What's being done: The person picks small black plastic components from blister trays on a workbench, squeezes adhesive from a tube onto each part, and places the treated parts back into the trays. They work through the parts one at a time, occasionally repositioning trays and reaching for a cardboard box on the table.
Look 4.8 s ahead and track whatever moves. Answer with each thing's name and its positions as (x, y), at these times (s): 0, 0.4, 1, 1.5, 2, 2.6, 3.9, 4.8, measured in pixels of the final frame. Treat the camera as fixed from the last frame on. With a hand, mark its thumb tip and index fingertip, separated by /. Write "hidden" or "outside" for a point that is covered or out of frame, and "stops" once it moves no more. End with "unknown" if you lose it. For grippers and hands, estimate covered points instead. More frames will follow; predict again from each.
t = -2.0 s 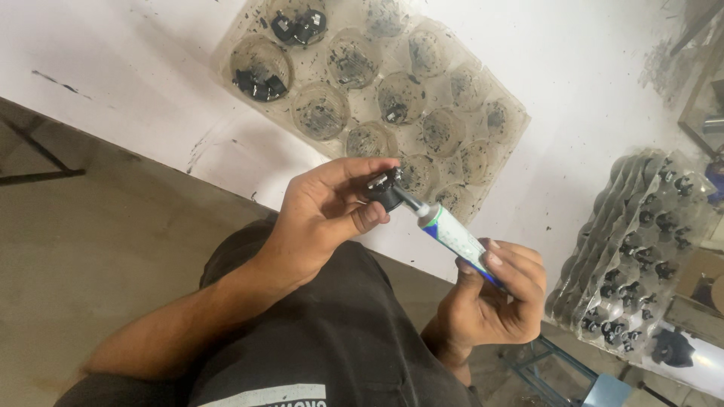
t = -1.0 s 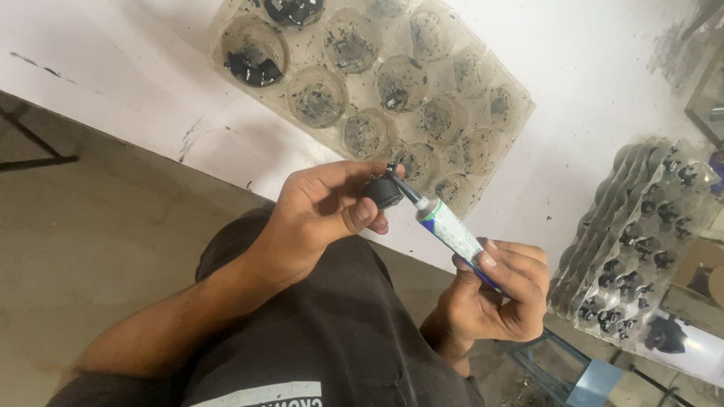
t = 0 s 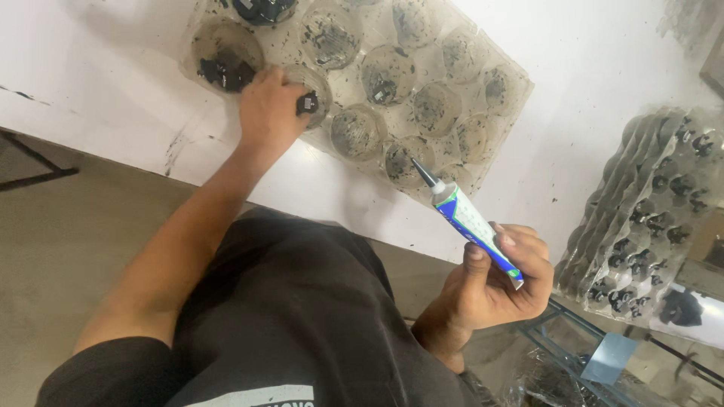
blue and white adhesive tube: (468, 224) (466, 206) (456, 180) (421, 218) (413, 221) (403, 228) (412, 216) (406, 192)
small black plastic component: (210, 69) (213, 57) (198, 27) (279, 138) (283, 145) (286, 160) (333, 172) (313, 137)
left hand: (316, 110)/(314, 81) (226, 60)/(243, 37) (220, 40)/(208, 9) (328, 171)/(317, 102) (314, 170)/(309, 109) (308, 182)/(307, 121) (328, 194)/(343, 147) (297, 148)/(307, 112)
right hand: (474, 239)/(501, 244) (474, 227)/(503, 227) (464, 204)/(488, 194) (428, 231)/(459, 236) (418, 231)/(450, 244) (416, 231)/(438, 253) (424, 223)/(448, 245) (416, 206)/(445, 220)

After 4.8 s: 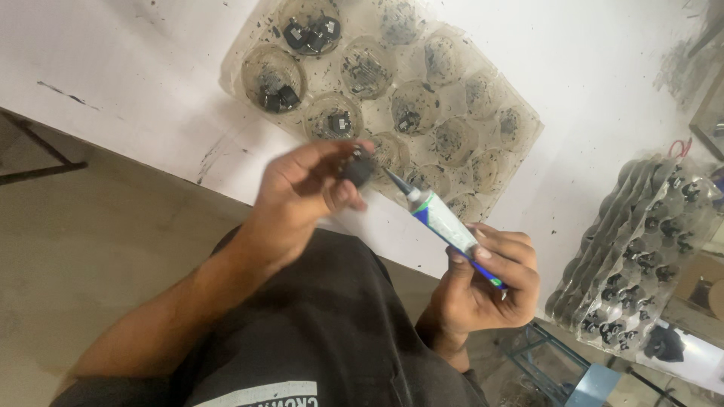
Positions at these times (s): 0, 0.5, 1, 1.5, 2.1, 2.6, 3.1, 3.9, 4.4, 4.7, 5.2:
blue and white adhesive tube: (447, 227) (468, 227) (514, 197) (521, 182) (482, 86) outside outside (176, 44) (63, 57) (48, 57) (29, 49)
large stained clear blister tray: (390, 96) (390, 96) (393, 91) (399, 89) outside outside outside outside stops
small black plastic component: (358, 167) (266, 63) outside stops
small black plastic component: (273, 102) (273, 102) (273, 102) (273, 102) (273, 102) (273, 102) outside (4, 27) (14, 43) outside outside
left hand: (348, 178)/(358, 147) (273, 67)/(282, 41) (286, 14)/outside outside outside outside outside outside outside outside outside
right hand: (455, 241)/(482, 256) (480, 248)/(503, 247) (510, 181)/(513, 174) (505, 164)/(512, 180) (473, 67)/(483, 80) outside outside (181, 65)/(192, 24) (80, 66)/(102, 69) (84, 58)/(82, 75) (64, 37)/(59, 77)

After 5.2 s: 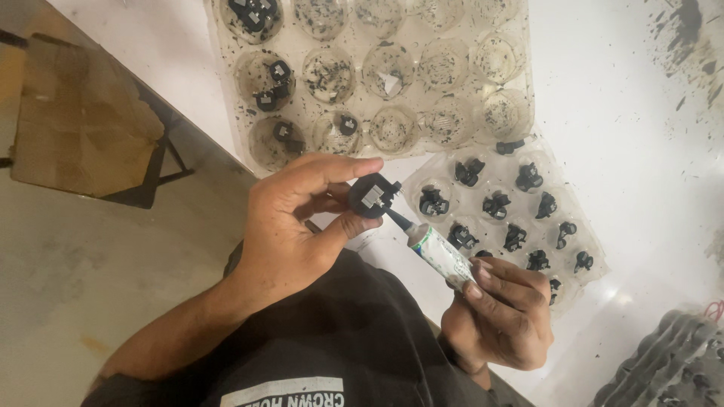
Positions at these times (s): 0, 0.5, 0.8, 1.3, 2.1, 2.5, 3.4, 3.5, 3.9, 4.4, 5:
blue and white adhesive tube: (441, 257) (443, 252) (445, 249) (460, 240) (477, 234) (491, 231) (668, 280) (664, 276) (464, 226) (471, 265) (459, 256)
small black plastic component: (371, 196) (370, 191) (370, 187) (396, 206) (337, 159) (263, 161) (271, 158) (272, 158) (278, 156) stops
small black plastic component: (294, 146) (294, 146) (294, 146) (294, 146) (294, 146) (294, 146) (293, 158) (297, 152) (363, 168) (380, 194) (385, 198)
left hand: (375, 217)/(378, 163) (377, 210)/(377, 158) (378, 209)/(379, 157) (391, 219)/(403, 181) (336, 167)/(331, 138) (276, 164)/(255, 151) (310, 160)/(307, 145) (313, 156)/(311, 142) (371, 175)/(378, 146) (394, 205)/(403, 162) (397, 213)/(409, 160)
right hand: (468, 260)/(472, 290) (462, 257)/(471, 285) (468, 255)/(476, 281) (482, 246)/(489, 273) (490, 247)/(509, 267) (492, 245)/(513, 260) (648, 300)/(679, 306) (641, 298)/(670, 293) (476, 257)/(489, 233) (473, 277)/(497, 294) (484, 270)/(490, 290)

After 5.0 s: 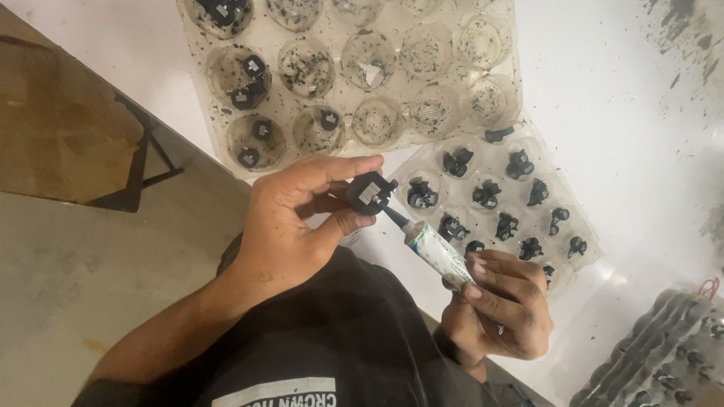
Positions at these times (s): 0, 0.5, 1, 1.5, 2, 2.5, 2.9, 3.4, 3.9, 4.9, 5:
blue and white adhesive tube: (438, 254) (442, 254) (442, 246) (449, 247) (446, 248) (519, 242) (509, 242) (499, 240) (442, 215) (413, 244) (414, 245)
small black plastic component: (369, 193) (371, 192) (374, 198) (383, 210) (378, 205) (270, 140) (275, 157) (266, 150) stops
small black plastic component: (241, 98) (241, 98) (241, 98) (241, 98) (241, 98) (241, 98) (241, 98) (240, 95) (258, 116) (338, 174) (339, 174)
left hand: (370, 214)/(378, 160) (371, 213)/(377, 159) (376, 217)/(382, 170) (374, 225)/(390, 191) (362, 218)/(383, 191) (274, 150)/(270, 123) (272, 164)/(283, 147) (267, 98)/(242, 82) (291, 133)/(284, 97) (345, 197)/(353, 144) (345, 198)/(354, 144)
right hand: (462, 268)/(470, 288) (463, 272)/(472, 289) (458, 260)/(475, 282) (458, 261)/(478, 284) (460, 262)/(475, 283) (520, 261)/(551, 275) (516, 264)/(546, 279) (506, 261)/(537, 276) (448, 244)/(478, 232) (436, 261)/(444, 278) (434, 262)/(445, 280)

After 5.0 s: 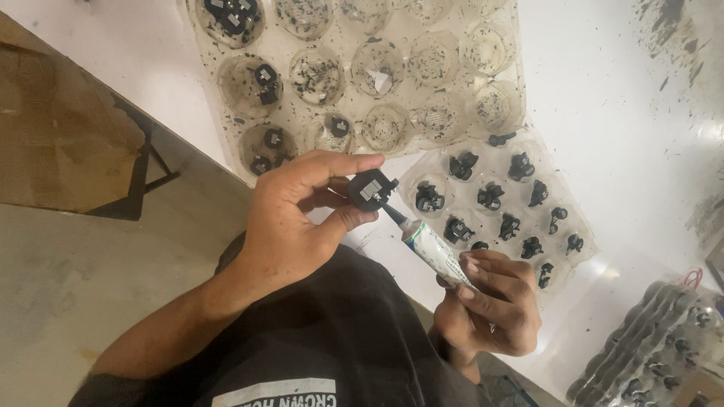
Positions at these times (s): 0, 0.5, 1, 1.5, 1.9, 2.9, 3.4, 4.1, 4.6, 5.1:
blue and white adhesive tube: (436, 254) (434, 255) (448, 252) (439, 247) (434, 240) (462, 233) (467, 236) (433, 246) stops
small black plastic component: (370, 190) (366, 188) (381, 208) (378, 205) (369, 201) (234, 77) stops
small black plastic component: (268, 97) (268, 97) (268, 97) (268, 97) (268, 97) (268, 97) (263, 98) (364, 174) (372, 183) (372, 180)
left hand: (370, 211)/(381, 160) (365, 210)/(373, 161) (379, 226)/(390, 187) (368, 219)/(384, 192) (353, 209)/(371, 185) (247, 77)/(234, 48) (284, 90)/(246, 69) (369, 191)/(368, 145) (369, 197)/(378, 154) (372, 199)/(380, 152)
right hand: (457, 271)/(467, 288) (451, 278)/(462, 289) (460, 265)/(481, 290) (456, 262)/(470, 286) (458, 261)/(469, 279) (469, 251)/(497, 263) (476, 257)/(503, 270) (443, 259)/(470, 279) (457, 259)/(468, 279) (457, 260)/(466, 279)

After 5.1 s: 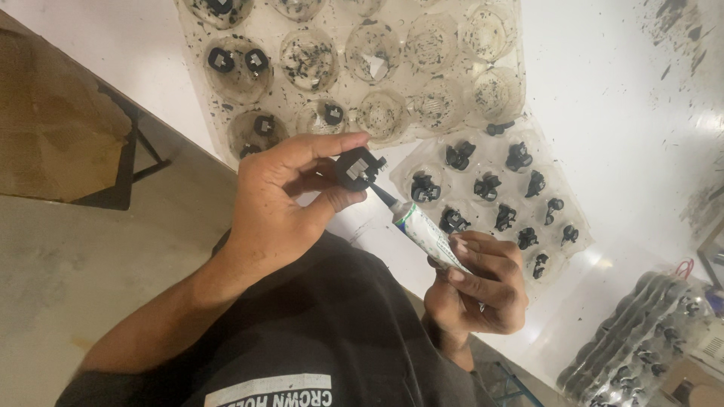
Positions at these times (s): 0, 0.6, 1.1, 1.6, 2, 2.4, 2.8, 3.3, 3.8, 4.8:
blue and white adhesive tube: (427, 236) (430, 226) (435, 226) (432, 232) (455, 221) (439, 220) (449, 226) (471, 240) (455, 273) (440, 265)
small black plastic component: (358, 168) (364, 180) (373, 187) (365, 187) (238, 78) (231, 94) (244, 95) stops
small black plastic component: (256, 60) (256, 60) (256, 60) (256, 60) (256, 60) (256, 60) (256, 60) (282, 69) (431, 186) (395, 199)
left hand: (358, 189)/(365, 139) (363, 196)/(371, 156) (363, 199)/(379, 174) (343, 189)/(371, 177) (257, 94)/(237, 64) (258, 83)/(222, 79) (272, 75)/(243, 50) (293, 74)/(284, 52) (412, 208)/(421, 163) (386, 216)/(394, 171)
right hand: (447, 252)/(456, 272) (447, 247)/(462, 265) (445, 242)/(463, 266) (451, 247)/(461, 266) (458, 237)/(483, 256) (449, 235)/(474, 255) (456, 244)/(481, 262) (478, 258)/(501, 266) (460, 290)/(489, 310) (453, 281)/(466, 306)

